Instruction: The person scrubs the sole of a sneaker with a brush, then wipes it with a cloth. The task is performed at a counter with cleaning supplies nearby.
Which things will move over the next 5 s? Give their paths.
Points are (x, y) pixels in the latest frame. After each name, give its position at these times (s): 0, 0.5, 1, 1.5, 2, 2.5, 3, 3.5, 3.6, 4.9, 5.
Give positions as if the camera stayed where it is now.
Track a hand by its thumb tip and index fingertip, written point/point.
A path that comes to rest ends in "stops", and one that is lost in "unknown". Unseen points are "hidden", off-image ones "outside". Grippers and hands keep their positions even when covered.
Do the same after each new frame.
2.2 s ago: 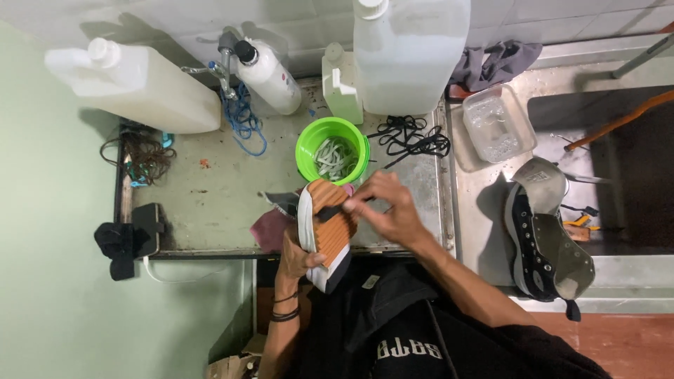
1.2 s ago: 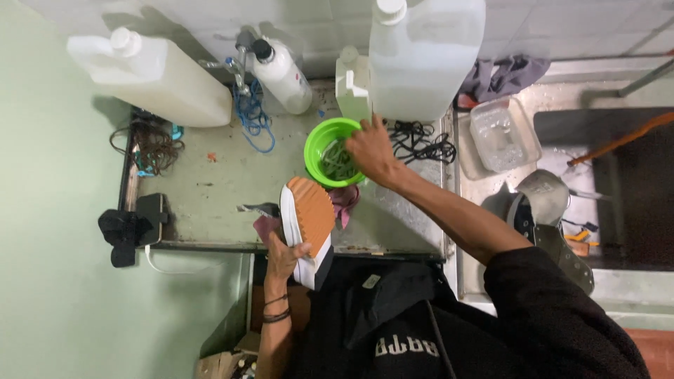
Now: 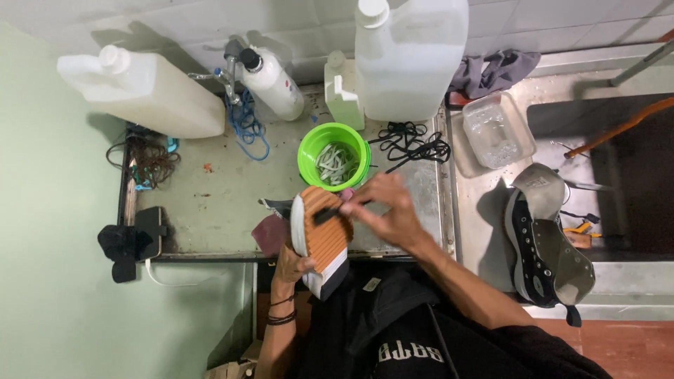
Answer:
sneaker with orange and white sole: (321, 238) (319, 239) (323, 238) (323, 242) (301, 238) (305, 240) (315, 241) (318, 237) (321, 233) (322, 227) (320, 227)
small black brush: (338, 210) (346, 199) (339, 212) (340, 210) (336, 160) (373, 146) (348, 192) (337, 198) (338, 197) (345, 189) (318, 216)
left hand: (327, 265)/(320, 213) (312, 266)/(297, 231) (324, 261)/(285, 224) (325, 262)/(287, 228) (302, 252)/(292, 252) (316, 256)/(300, 248) (324, 267)/(311, 232) (322, 264)/(313, 222) (323, 267)/(316, 215) (326, 256)/(312, 212) (335, 248)/(320, 216)
right hand: (343, 208)/(349, 208) (354, 197)/(361, 198) (346, 206)/(352, 207) (346, 207)/(353, 207) (341, 150)/(344, 152) (381, 141)/(385, 145) (357, 187)/(363, 189) (347, 189)/(351, 192) (346, 193)/(351, 195) (355, 185)/(359, 186) (324, 213)/(331, 213)

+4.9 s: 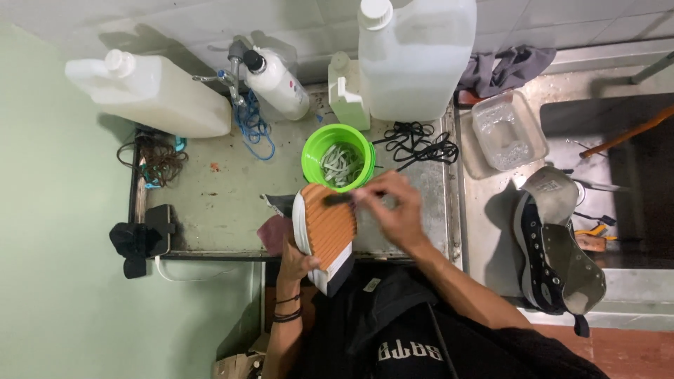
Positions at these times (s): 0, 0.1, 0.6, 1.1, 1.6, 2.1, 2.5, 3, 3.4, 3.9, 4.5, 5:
sneaker with orange and white sole: (324, 235) (324, 234) (326, 234) (322, 232) (320, 232) (316, 236) (298, 244) (299, 243) (317, 241) (330, 241) (332, 242) (325, 239)
small black brush: (348, 197) (320, 225) (330, 219) (337, 206) (326, 214) (332, 211) (339, 162) (342, 155) (342, 181) (337, 208) (357, 205) (387, 201)
left hand: (328, 265)/(315, 219) (338, 256)/(324, 223) (338, 256)/(328, 204) (338, 253)/(321, 231) (335, 252)/(319, 224) (329, 260)/(314, 234) (295, 274)/(267, 219) (293, 265)/(270, 221) (328, 266)/(307, 211) (345, 275)/(315, 223) (341, 277)/(307, 234) (343, 278)/(312, 247)
right hand: (358, 193)/(362, 194) (327, 222)/(333, 222) (339, 212)/(344, 214) (342, 202)/(347, 204) (334, 209)/(340, 210) (340, 205)/(345, 206) (344, 154)/(350, 155) (349, 147)/(354, 147) (347, 179)/(350, 181) (342, 203)/(347, 204) (366, 199)/(371, 202) (395, 205)/(392, 206)

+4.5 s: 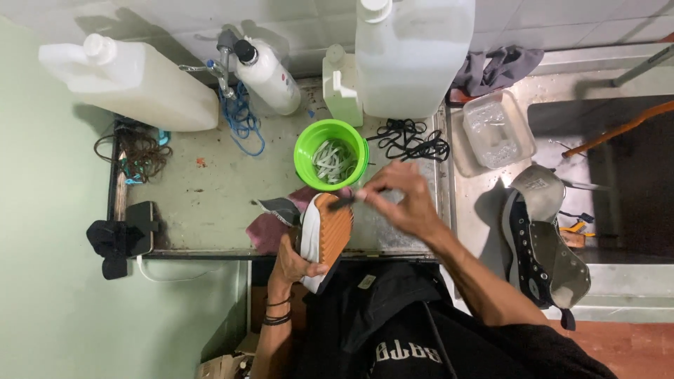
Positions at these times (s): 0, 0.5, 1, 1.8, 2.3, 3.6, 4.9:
sneaker with orange and white sole: (322, 237) (315, 234) (318, 224) (326, 222) (328, 224) (333, 225) (322, 224)
small black brush: (351, 199) (380, 195) (336, 195) (353, 210) (351, 218) (356, 201) (350, 206)
left hand: (332, 272)/(297, 229) (333, 274)/(302, 243) (315, 263)/(291, 235) (345, 226)/(317, 205) (345, 228)/(318, 207) (352, 228)/(328, 206) (340, 227)/(309, 207)
right hand: (360, 193)/(365, 195) (389, 199)/(385, 200) (327, 225)/(333, 192) (372, 222)/(360, 215) (371, 224)/(362, 222) (375, 204)/(382, 213) (364, 211)/(358, 211)

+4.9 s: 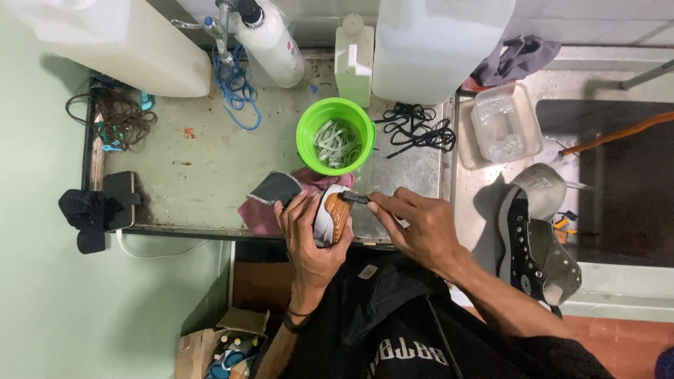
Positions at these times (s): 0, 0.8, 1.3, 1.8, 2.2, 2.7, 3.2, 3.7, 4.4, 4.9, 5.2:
sneaker with orange and white sole: (330, 215) (323, 212) (320, 212) (319, 212) (321, 211) (326, 215) (326, 219) (330, 217) (324, 212) (317, 212) (315, 212)
small black brush: (362, 199) (341, 223) (338, 220) (337, 219) (344, 209) (350, 198) (346, 200) (351, 194) (340, 217) (334, 218) (340, 200)
left hand: (347, 219)/(317, 196) (337, 216)/(304, 195) (333, 216)/(300, 196) (331, 215)/(298, 195) (334, 217)/(300, 195) (342, 220)/(312, 199) (346, 220)/(316, 202) (349, 218)/(320, 197) (339, 217)/(304, 195) (329, 218)/(294, 196) (329, 216)/(294, 196)
right hand: (378, 205)/(371, 205) (357, 231)/(354, 231) (352, 227)/(345, 225) (350, 228)/(346, 224) (359, 221)/(351, 221) (367, 209)/(360, 205) (368, 207)/(362, 206) (372, 199)/(367, 200) (355, 224)/(351, 225) (347, 227)/(350, 230) (352, 208)/(346, 205)

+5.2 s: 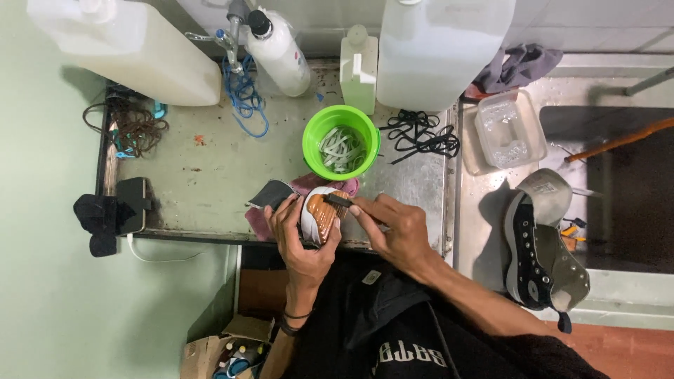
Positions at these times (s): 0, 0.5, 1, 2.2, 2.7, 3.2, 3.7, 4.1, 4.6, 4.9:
small black brush: (347, 203) (342, 213) (336, 215) (341, 209) (342, 201) (346, 197) (349, 197) (329, 213) (337, 205) (331, 224)
right hand: (359, 211)/(353, 208) (353, 225)/(351, 226) (345, 228)/(343, 232) (349, 217)/(354, 228) (348, 213)/(350, 220) (354, 203)/(351, 203) (355, 202)/(351, 201) (339, 223)/(343, 234) (350, 214)/(355, 219) (346, 227)/(353, 234)

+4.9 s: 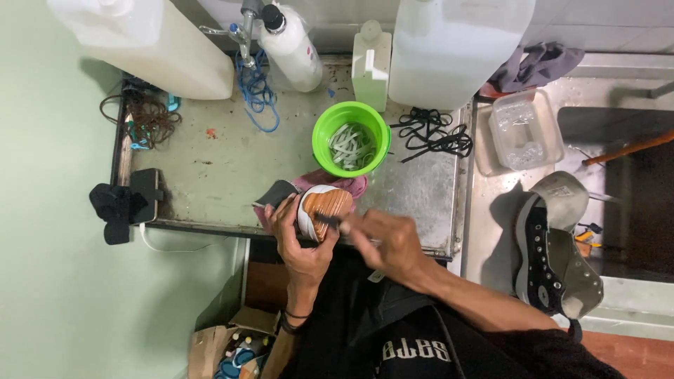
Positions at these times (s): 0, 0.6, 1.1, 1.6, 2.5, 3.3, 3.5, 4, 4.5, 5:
small black brush: (336, 221) (346, 201) (340, 202) (330, 214) (337, 195) (345, 192) (333, 219) (332, 223) (343, 193) (349, 196)
left hand: (335, 218)/(298, 200) (336, 217)/(297, 198) (338, 216)/(302, 198) (334, 215)/(290, 196) (328, 212)/(288, 194) (334, 218)/(295, 200) (333, 217)/(296, 198) (338, 216)/(296, 198) (341, 217)/(308, 198) (345, 214)/(311, 196)
right hand: (352, 225)/(358, 232) (358, 209)/(354, 202) (356, 212)/(359, 218) (340, 223)/(344, 231) (347, 203)/(342, 196) (353, 203)/(352, 206) (345, 222)/(338, 219) (342, 232)/(355, 240) (355, 204)/(352, 201) (366, 205)/(362, 204)

